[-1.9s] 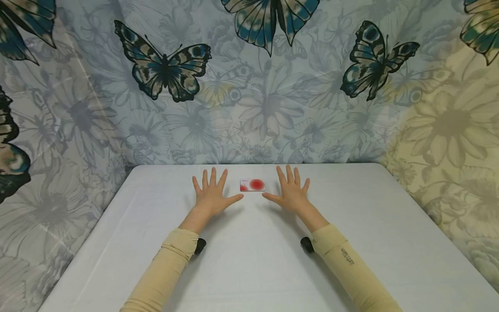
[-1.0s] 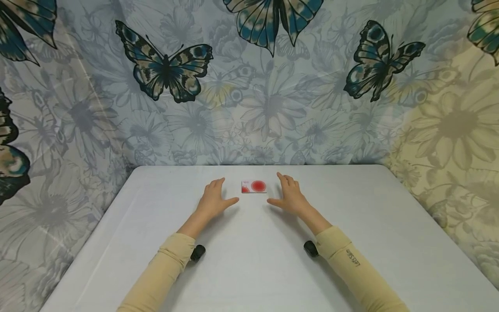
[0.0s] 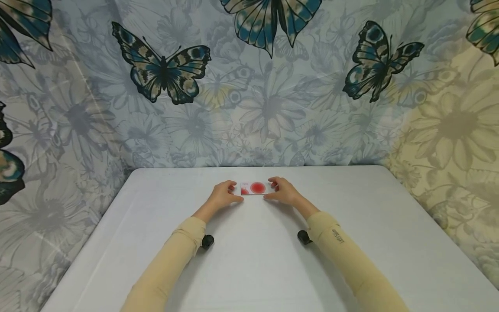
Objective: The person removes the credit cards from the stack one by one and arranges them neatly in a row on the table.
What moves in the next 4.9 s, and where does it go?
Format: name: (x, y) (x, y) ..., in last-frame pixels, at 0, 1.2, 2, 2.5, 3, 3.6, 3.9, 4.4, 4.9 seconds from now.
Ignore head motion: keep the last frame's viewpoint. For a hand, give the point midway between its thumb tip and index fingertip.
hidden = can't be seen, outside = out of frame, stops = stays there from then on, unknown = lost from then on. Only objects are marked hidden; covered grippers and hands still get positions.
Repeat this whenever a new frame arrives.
white card with red circles: (253, 188) (254, 188) (254, 188) (253, 186) (248, 182) (242, 189) (238, 195) (230, 208) (213, 221)
left hand: (246, 191) (250, 190) (250, 190) (249, 187) (245, 183) (238, 190) (234, 196) (224, 211) (207, 224)
right hand: (274, 188) (270, 189) (270, 189) (268, 187) (266, 184) (262, 190) (258, 195) (249, 210) (233, 222)

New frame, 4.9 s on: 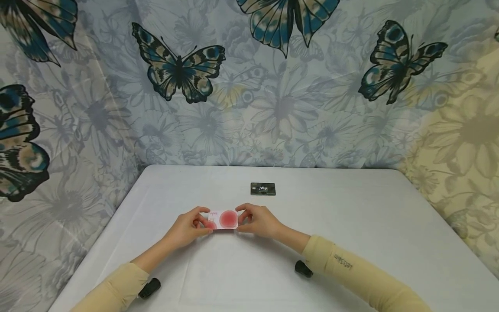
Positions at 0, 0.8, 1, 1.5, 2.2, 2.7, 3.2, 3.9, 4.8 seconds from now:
white card with red circles: (223, 219) (192, 225) (187, 225) (182, 223) (183, 216) stops
left hand: (218, 222) (186, 225) (180, 225) (175, 223) (177, 217) (179, 216) (180, 216) (185, 215) (237, 223)
right hand: (243, 221) (213, 228) (207, 229) (200, 227) (202, 219) (203, 218) (204, 218) (213, 217) (249, 222)

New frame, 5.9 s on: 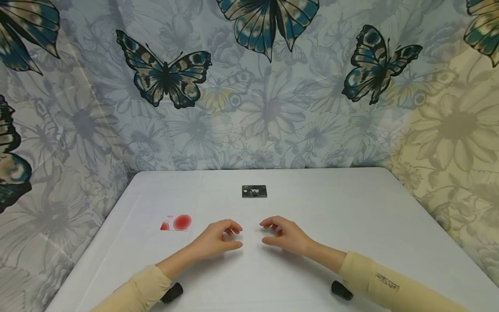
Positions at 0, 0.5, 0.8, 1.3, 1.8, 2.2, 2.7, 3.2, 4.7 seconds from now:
left hand: (248, 239) (252, 233) (253, 229) (253, 222) (254, 213) (253, 207) (251, 200) (251, 195) (252, 192)
right hand: (268, 233) (273, 228) (273, 225) (273, 218) (272, 211) (273, 204) (273, 198) (272, 193) (270, 192)

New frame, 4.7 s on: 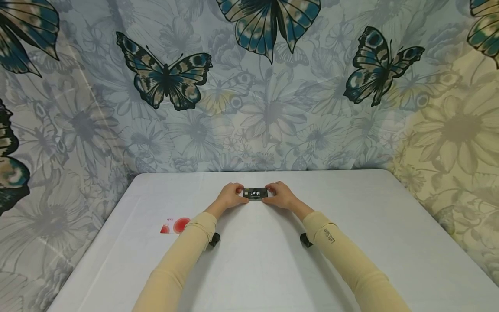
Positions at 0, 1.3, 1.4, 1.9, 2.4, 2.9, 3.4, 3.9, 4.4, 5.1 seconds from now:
black VIP card: (255, 193) (255, 192) (254, 193) (252, 198) (247, 206) (243, 214) (237, 221) (229, 225) (220, 227) (209, 225)
left hand: (253, 194) (252, 193) (252, 194) (248, 199) (244, 207) (239, 216) (233, 223) (225, 229) (215, 228) (204, 226)
right hand: (271, 194) (271, 193) (271, 194) (269, 199) (266, 208) (262, 215) (256, 222) (248, 227) (239, 228) (228, 227)

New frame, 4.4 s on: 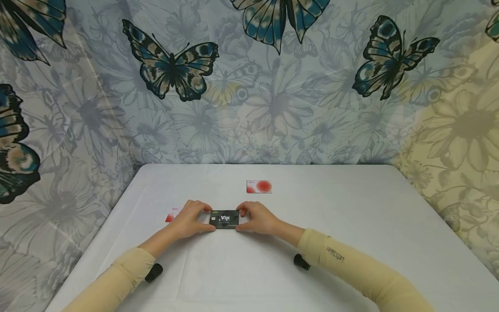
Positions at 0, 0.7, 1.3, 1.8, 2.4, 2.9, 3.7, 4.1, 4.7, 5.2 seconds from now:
black VIP card: (225, 218) (213, 216) (212, 215) (210, 215) (210, 215) (210, 216) (212, 218) (220, 221) stops
left hand: (220, 220) (209, 218) (206, 218) (205, 218) (205, 217) (205, 217) (213, 218) (226, 222) (240, 224) (250, 230)
right hand: (243, 220) (232, 219) (230, 219) (229, 219) (230, 219) (230, 219) (237, 221) (244, 223) (258, 227) (267, 230)

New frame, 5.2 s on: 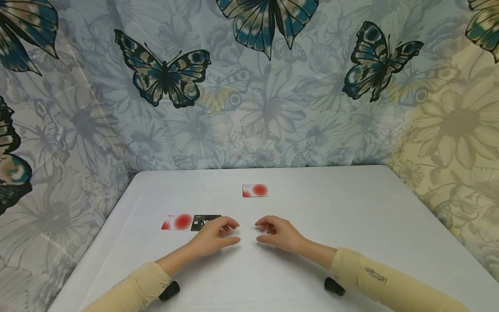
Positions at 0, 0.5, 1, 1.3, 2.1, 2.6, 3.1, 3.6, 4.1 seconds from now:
left hand: (246, 234) (253, 235) (256, 224) (256, 217) (252, 201) (252, 194) stops
right hand: (263, 233) (272, 232) (276, 221) (275, 216) (273, 201) (274, 193) stops

